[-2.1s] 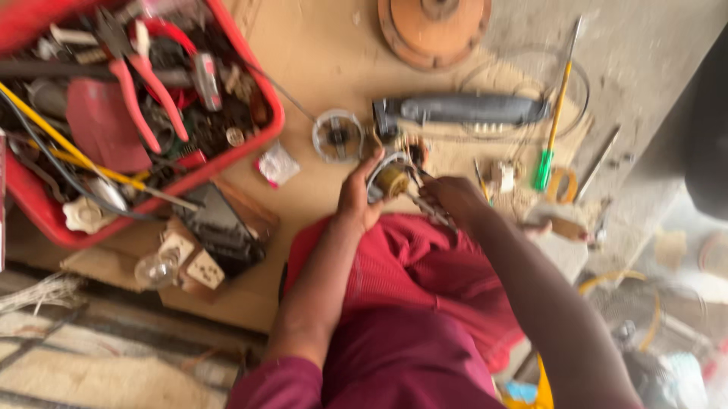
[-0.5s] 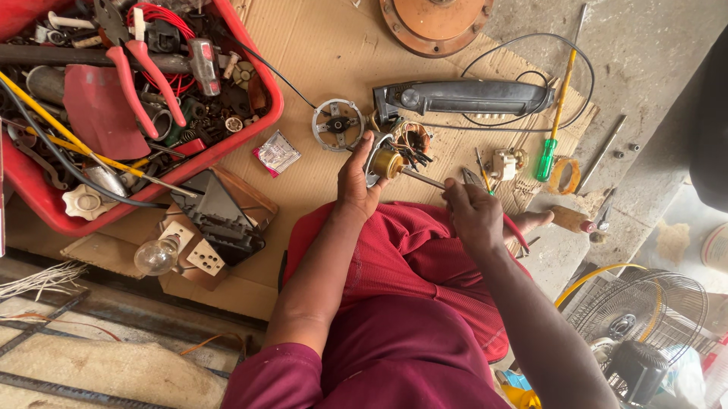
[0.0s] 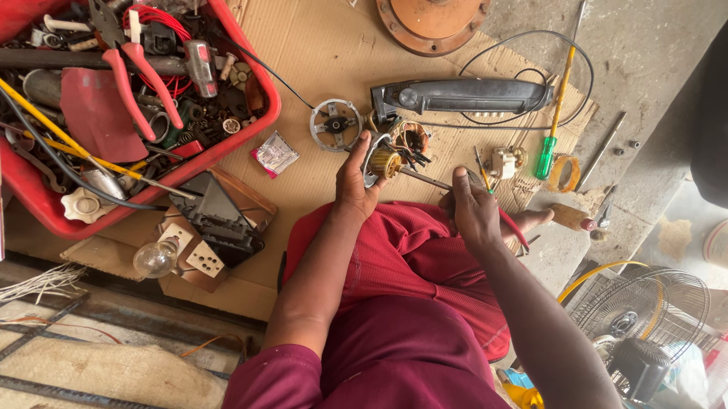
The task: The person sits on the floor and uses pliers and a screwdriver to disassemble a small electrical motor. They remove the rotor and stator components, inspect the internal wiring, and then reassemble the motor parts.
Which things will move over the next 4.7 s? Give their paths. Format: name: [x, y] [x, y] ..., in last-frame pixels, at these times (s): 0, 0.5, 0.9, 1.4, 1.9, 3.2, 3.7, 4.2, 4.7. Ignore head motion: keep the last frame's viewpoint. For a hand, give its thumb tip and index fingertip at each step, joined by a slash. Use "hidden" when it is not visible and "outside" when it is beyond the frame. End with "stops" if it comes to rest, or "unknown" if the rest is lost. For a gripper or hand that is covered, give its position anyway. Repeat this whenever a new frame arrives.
left hand: [362, 136]/[373, 134] [360, 136]/[370, 132] [361, 135]/[372, 131] [360, 138]/[371, 134] [371, 140]/[379, 138] [379, 142]/[386, 146] [384, 142]/[395, 145] [374, 139]/[383, 143] [374, 137]/[382, 140]
right hand: [456, 170]/[444, 203] [440, 186]/[444, 177] [445, 180]/[444, 200] [441, 192]/[449, 178] [454, 193]/[456, 200] [387, 186]/[405, 157] [390, 182]/[404, 160] [462, 180]/[454, 206] [455, 182]/[449, 210]

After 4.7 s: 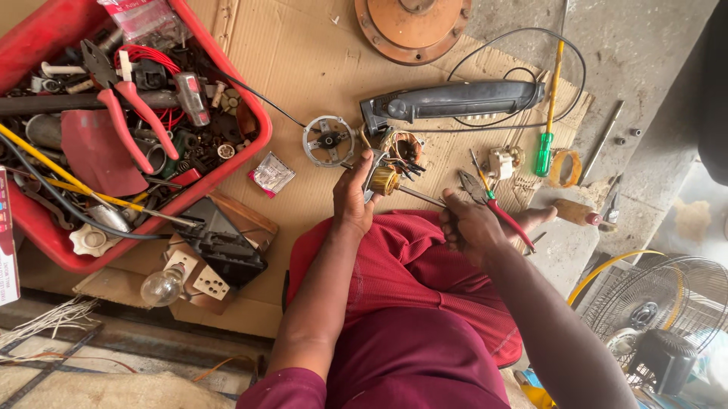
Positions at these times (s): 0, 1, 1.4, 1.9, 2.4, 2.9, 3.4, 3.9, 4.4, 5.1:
silver motor end cover: [374, 176] [373, 179] [373, 178] [377, 179] [372, 177] [380, 175] [378, 182] [376, 179] [389, 175] [383, 168]
brass-coloured rotor with steel shaft: [386, 182] [384, 183] [385, 184] [391, 183] [405, 193] [396, 186] [385, 189] [383, 187] [409, 185] [397, 183]
left hand: [365, 154]/[374, 155] [360, 153]/[371, 153] [361, 155]/[372, 156] [364, 154]/[372, 160] [353, 148]/[373, 154] [370, 159]/[385, 158] [374, 159]/[387, 162] [370, 161]/[382, 160] [403, 198]/[380, 156] [388, 182]/[383, 165]
right hand: [450, 190]/[447, 219] [437, 202]/[440, 213] [420, 203]/[428, 176] [381, 197]/[392, 189] [395, 211]/[411, 178] [385, 198]/[398, 184] [376, 194]/[383, 181] [376, 201]/[384, 179] [394, 207]/[396, 181] [390, 193]/[394, 191]

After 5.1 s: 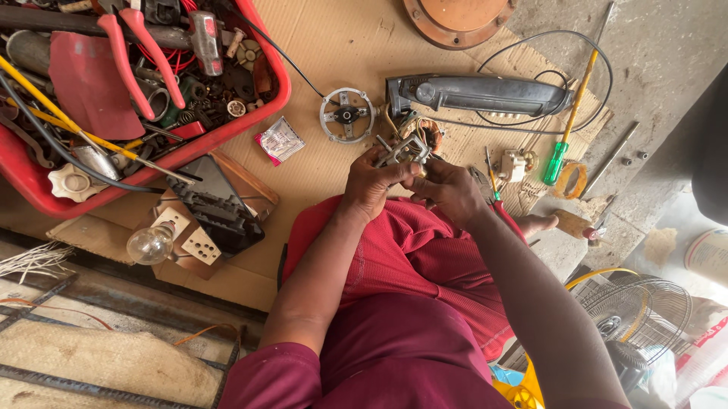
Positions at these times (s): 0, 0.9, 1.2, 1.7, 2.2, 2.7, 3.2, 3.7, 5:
silver motor end cover: [406, 153] [399, 167] [387, 161] [374, 155] [371, 152] [366, 153] [377, 158] [352, 162] [352, 158]
brass-coloured rotor with steel shaft: [416, 170] [414, 182] [453, 208] [592, 299] [588, 302] outside [660, 345] [584, 292] [552, 277]
left hand: [411, 168]/[405, 150] [398, 153]/[399, 153] [371, 137]/[387, 139] [359, 127]/[380, 128] [358, 125]/[379, 123] [354, 121]/[375, 115] [369, 131]/[384, 122] [334, 140]/[359, 136] [334, 136]/[355, 129]
right hand: [409, 180]/[411, 178] [410, 196]/[430, 175] [453, 220]/[453, 201] [596, 315]/[600, 291] [595, 311]/[603, 292] outside [691, 371]/[681, 340] [583, 281]/[593, 286] [558, 273]/[566, 273]

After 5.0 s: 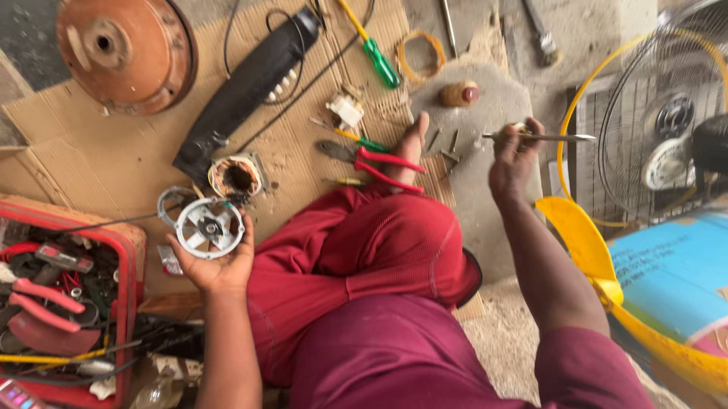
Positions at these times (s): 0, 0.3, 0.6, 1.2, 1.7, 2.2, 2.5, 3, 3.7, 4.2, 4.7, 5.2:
silver motor end cover: [209, 227] [209, 225] [215, 228] [218, 224] [229, 229] [230, 225] [233, 224] [243, 218] [250, 211] [252, 205] [262, 207] [255, 214]
brass-coloured rotor with steel shaft: [518, 136] [611, 136] [536, 148] [465, 123] [257, 196] [241, 202] [233, 215] [252, 209] [237, 219] [251, 212] [267, 209] [252, 221]
left hand: [163, 236]/[196, 206] [165, 231]/[200, 201] [169, 230]/[202, 200] [177, 238]/[203, 203] [198, 236]/[222, 214] [205, 226]/[222, 212] [208, 224]/[227, 210] [221, 217]/[239, 197] [226, 213]/[239, 189] [230, 198]/[238, 184] [239, 205]/[247, 193] [228, 210]/[243, 193]
right hand: [516, 129]/[534, 117] [540, 130]/[571, 117] [530, 137]/[547, 128] [496, 130]/[479, 89] [262, 194]/[255, 185] [241, 202]/[236, 190] [232, 226]/[230, 202] [244, 221]/[260, 198] [248, 198]/[264, 186] [262, 226]/[263, 190] [288, 221]/[277, 202] [257, 210]/[270, 190]

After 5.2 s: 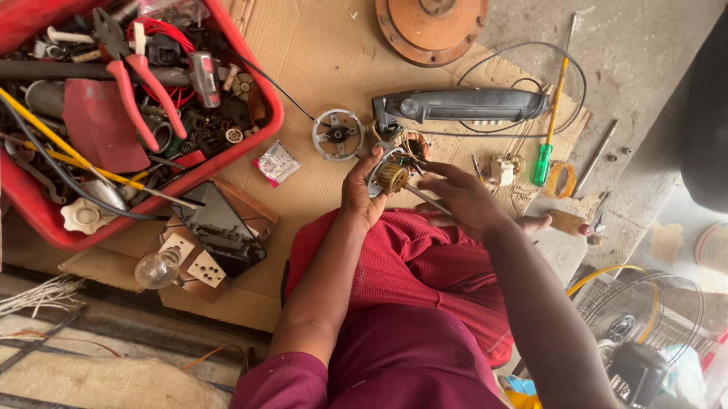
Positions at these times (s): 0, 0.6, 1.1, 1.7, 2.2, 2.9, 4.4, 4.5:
left hand: [374, 150]/[384, 146] [374, 150]/[383, 146] [373, 148]/[381, 145] [374, 148]/[383, 145] [396, 162]/[392, 152] [393, 155]/[394, 155] [377, 144]/[389, 147] [375, 144]/[389, 145]
right hand: [431, 178]/[425, 168] [458, 192]/[451, 214] [465, 185]/[453, 204] [448, 204]/[452, 183] [391, 194]/[402, 170] [412, 171]/[410, 176] [461, 185]/[460, 207] [457, 186]/[460, 184]

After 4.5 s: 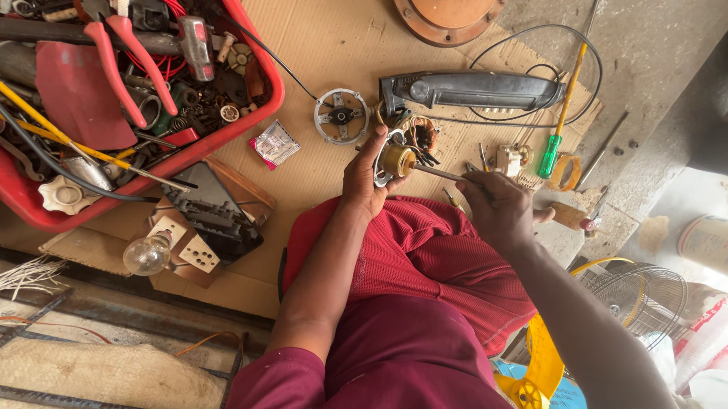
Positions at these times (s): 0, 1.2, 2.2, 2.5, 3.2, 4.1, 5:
brass-coloured rotor with steel shaft: [399, 160] [398, 161] [397, 158] [397, 159] [398, 168] [416, 174] [404, 175]
left hand: [379, 132]/[392, 133] [375, 131]/[389, 130] [373, 129]/[387, 128] [372, 130]/[388, 131] [387, 143]/[394, 144] [389, 144]/[398, 147] [391, 146]/[398, 149]
right hand: [463, 181]/[466, 178] [463, 169]/[462, 195] [459, 183]/[460, 176] [465, 168]/[466, 191] [387, 182]/[398, 155] [406, 196]/[417, 160] [430, 168]/[426, 178]

